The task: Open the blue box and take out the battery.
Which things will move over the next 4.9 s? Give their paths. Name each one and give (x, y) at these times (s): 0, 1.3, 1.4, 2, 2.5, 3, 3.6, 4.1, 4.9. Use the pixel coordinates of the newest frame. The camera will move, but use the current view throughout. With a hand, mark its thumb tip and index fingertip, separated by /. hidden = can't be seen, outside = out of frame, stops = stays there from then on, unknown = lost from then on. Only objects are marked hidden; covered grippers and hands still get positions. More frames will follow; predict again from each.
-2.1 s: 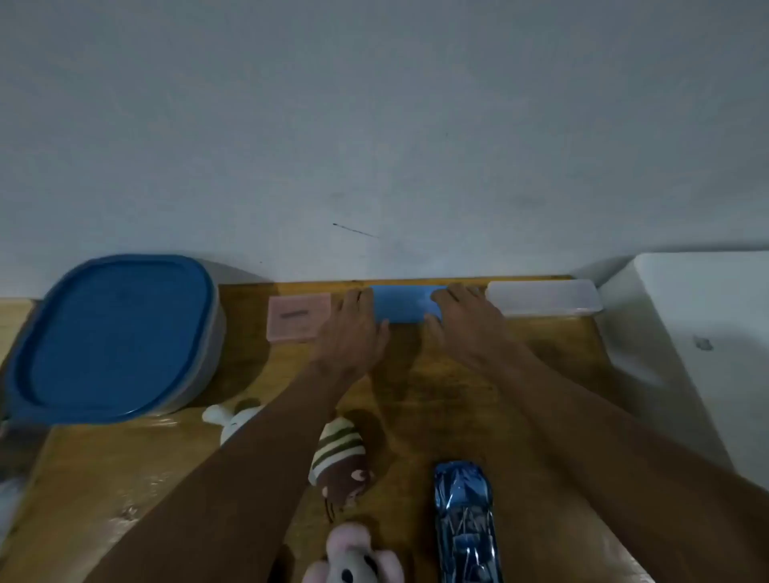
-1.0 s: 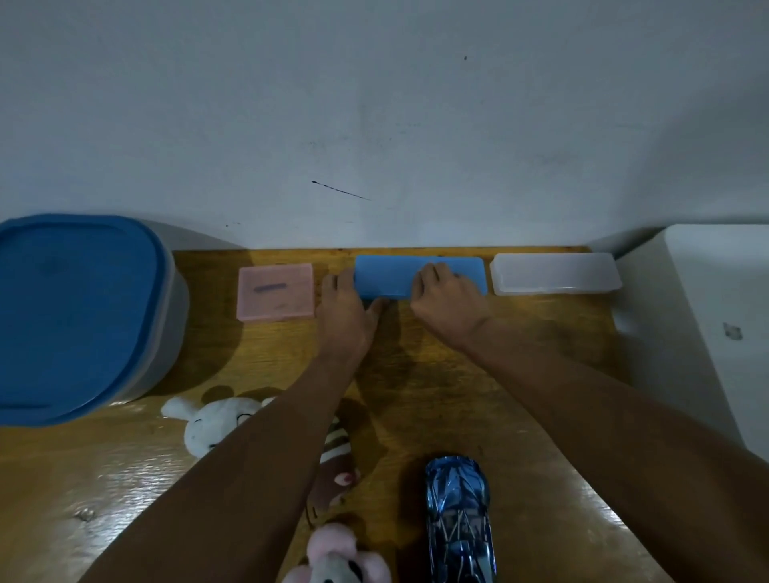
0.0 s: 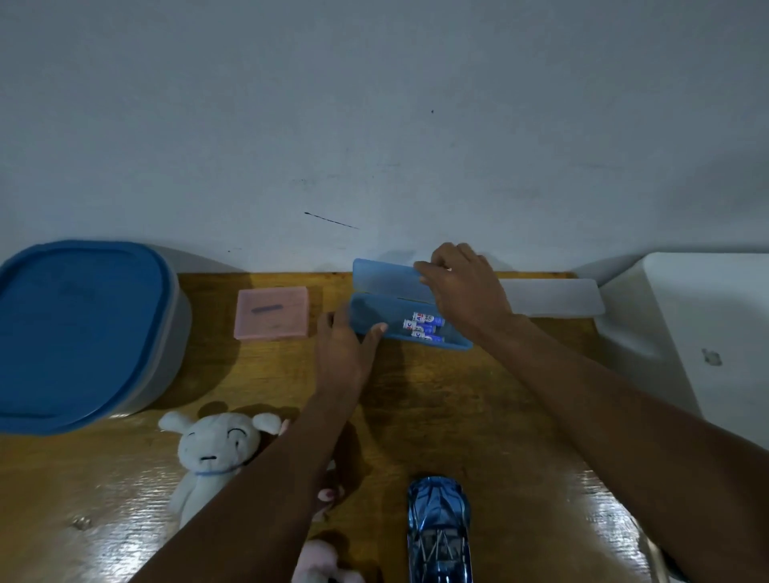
three blue and white batteries: (423, 327) (423, 327) (423, 327) (416, 327) (412, 320) (421, 304) (408, 376) (406, 374) (424, 370)
right hand: (435, 287)/(427, 273) (412, 330)/(424, 312) (412, 331)/(423, 311) (408, 334)/(423, 325) (405, 321)/(417, 324) (411, 305)/(424, 312) (397, 376)/(409, 369) (394, 378)/(400, 359) (478, 270)/(479, 265)

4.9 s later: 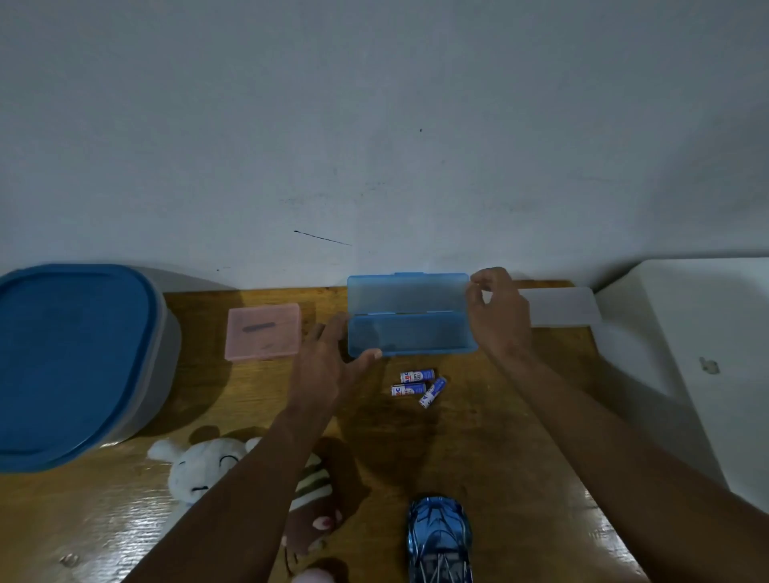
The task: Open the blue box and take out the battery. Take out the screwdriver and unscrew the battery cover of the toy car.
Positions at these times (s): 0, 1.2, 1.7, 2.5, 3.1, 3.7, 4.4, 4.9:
left hand: (378, 350)/(354, 316) (372, 337)/(347, 306) (370, 334)/(348, 302) (242, 404)/(218, 381) (229, 375)/(225, 340) (244, 358)/(245, 335) (249, 354)/(245, 342) (244, 355)/(242, 343)
right hand: (472, 282)/(473, 277) (458, 344)/(455, 332) (451, 343)/(448, 325) (325, 396)/(325, 369) (261, 359)/(257, 343) (278, 370)/(281, 347) (266, 345)/(274, 331) (276, 278)/(303, 276)

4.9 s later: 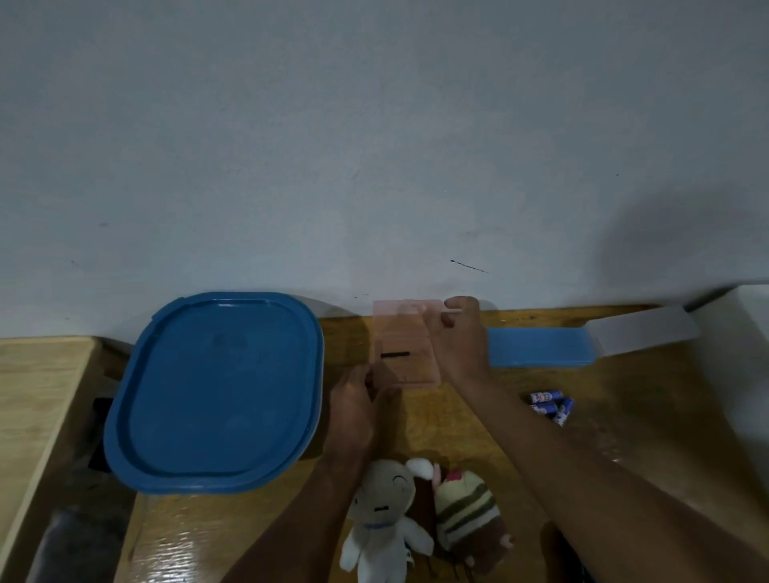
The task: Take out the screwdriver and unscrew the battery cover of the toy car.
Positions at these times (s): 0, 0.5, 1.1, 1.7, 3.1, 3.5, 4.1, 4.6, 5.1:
small black screwdriver: (402, 355) (402, 355) (400, 354) (403, 347) outside outside outside outside outside
blue toy car: hidden hidden hidden hidden (603, 563) (585, 557) (572, 553) (626, 580) outside
left hand: (390, 379)/(382, 367) (402, 377)/(388, 367) (393, 380)/(387, 367) (386, 386)/(374, 367) outside/(654, 556) outside/(626, 547) outside/(596, 550) outside outside
right hand: (425, 305)/(443, 303) (438, 306)/(439, 319) (414, 357)/(409, 355) (412, 350)/(411, 339) outside/(752, 579) outside/(740, 582) outside/(740, 581) outside outside

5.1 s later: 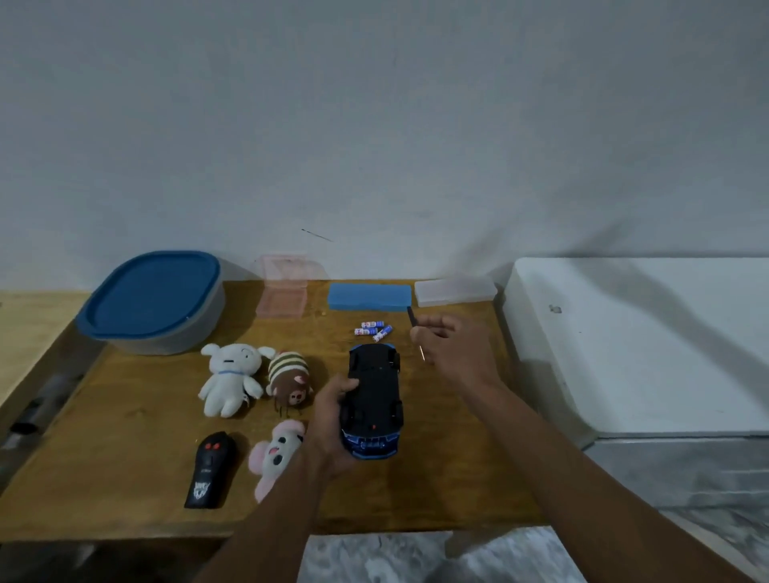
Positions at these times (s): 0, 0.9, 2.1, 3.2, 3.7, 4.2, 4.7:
small black screwdriver: (417, 333) (398, 337) (440, 314) (441, 310) (440, 314) stops
blue toy car: (373, 400) (369, 384) (419, 368) stops
black battery cover: (373, 394) (368, 378) (418, 361) stops
left hand: (367, 384)/(395, 381) (378, 408)/(364, 331) (432, 394)/(397, 309) stops
right hand: (414, 327)/(415, 318) (395, 336)/(402, 308) (441, 317)/(451, 292) (437, 309)/(444, 296) (440, 310)/(438, 296) (435, 308)/(435, 296) (433, 311)/(433, 302)

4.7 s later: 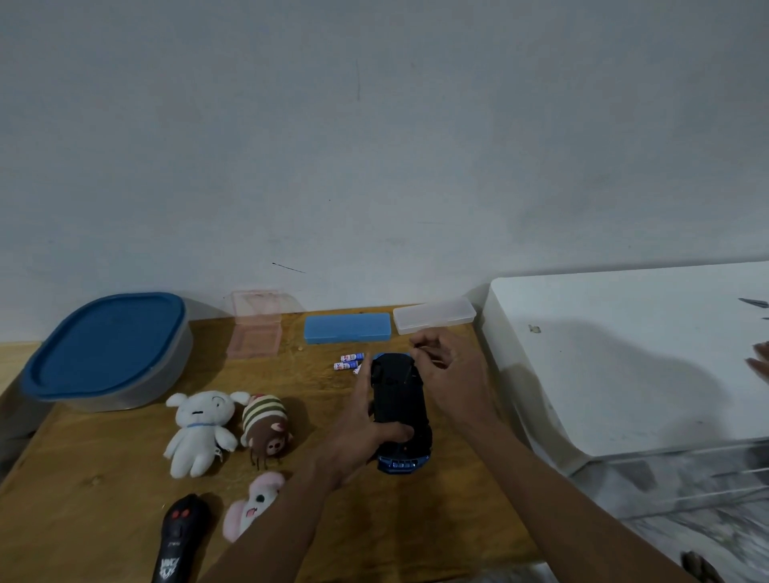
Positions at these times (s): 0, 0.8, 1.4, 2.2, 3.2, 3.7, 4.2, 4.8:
small black screwdriver: (416, 353) (415, 355) (413, 358) (430, 366) (511, 474) (513, 478) (521, 495) (520, 511)
blue toy car: (399, 411) (401, 412) (398, 412) (411, 421) (456, 458) (461, 450) (446, 447) (405, 429)
black battery cover: (399, 404) (401, 406) (398, 406) (412, 415) (466, 448) (473, 440) (456, 438) (402, 423)
left hand: (412, 437)/(375, 351) (417, 439)/(379, 351) (414, 439)/(376, 352) (425, 450)/(391, 358) (472, 491)/(432, 401) (474, 481)/(439, 395) (457, 477)/(422, 390) (413, 463)/(382, 370)
right hand: (414, 349)/(413, 339) (415, 350)/(414, 331) (410, 349)/(410, 326) (426, 364)/(421, 347) (511, 484)/(506, 475) (505, 488)/(503, 467) (505, 466)/(509, 457) (400, 418)/(396, 385)

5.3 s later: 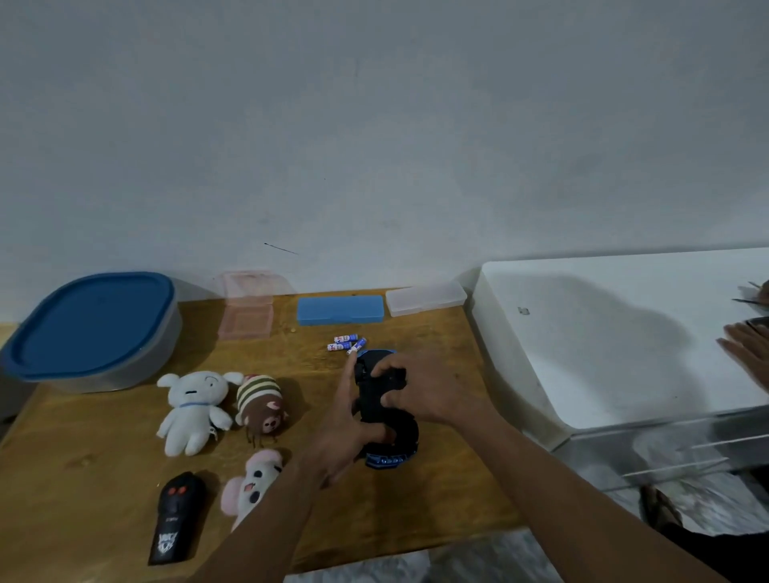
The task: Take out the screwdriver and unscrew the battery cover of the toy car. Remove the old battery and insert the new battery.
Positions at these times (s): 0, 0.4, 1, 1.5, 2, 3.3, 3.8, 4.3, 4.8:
blue toy car: (384, 408) (380, 413) (383, 416) (384, 419) (402, 425) (404, 413) (399, 410) stops
black battery cover: (377, 399) (373, 403) (382, 404) (428, 392) (464, 474) (466, 482) stops
dark blue battery: hidden hidden hidden (384, 401) (400, 410) (403, 398) (398, 394) (394, 393) (407, 377)
left hand: (395, 441)/(362, 352) (387, 445)/(356, 360) (387, 448)/(359, 360) (388, 453)/(361, 365) (408, 460)/(376, 372) (415, 445)/(378, 356) (411, 441)/(374, 352) (408, 446)/(379, 357) (403, 443)/(372, 355)
right hand: (377, 400)/(370, 371) (380, 405)/(367, 374) (409, 393)/(378, 378) (446, 385)/(421, 368) (480, 459)/(454, 444) (422, 395)/(415, 399) (418, 390)/(408, 395) (406, 383)/(409, 383) (411, 374)/(408, 372)

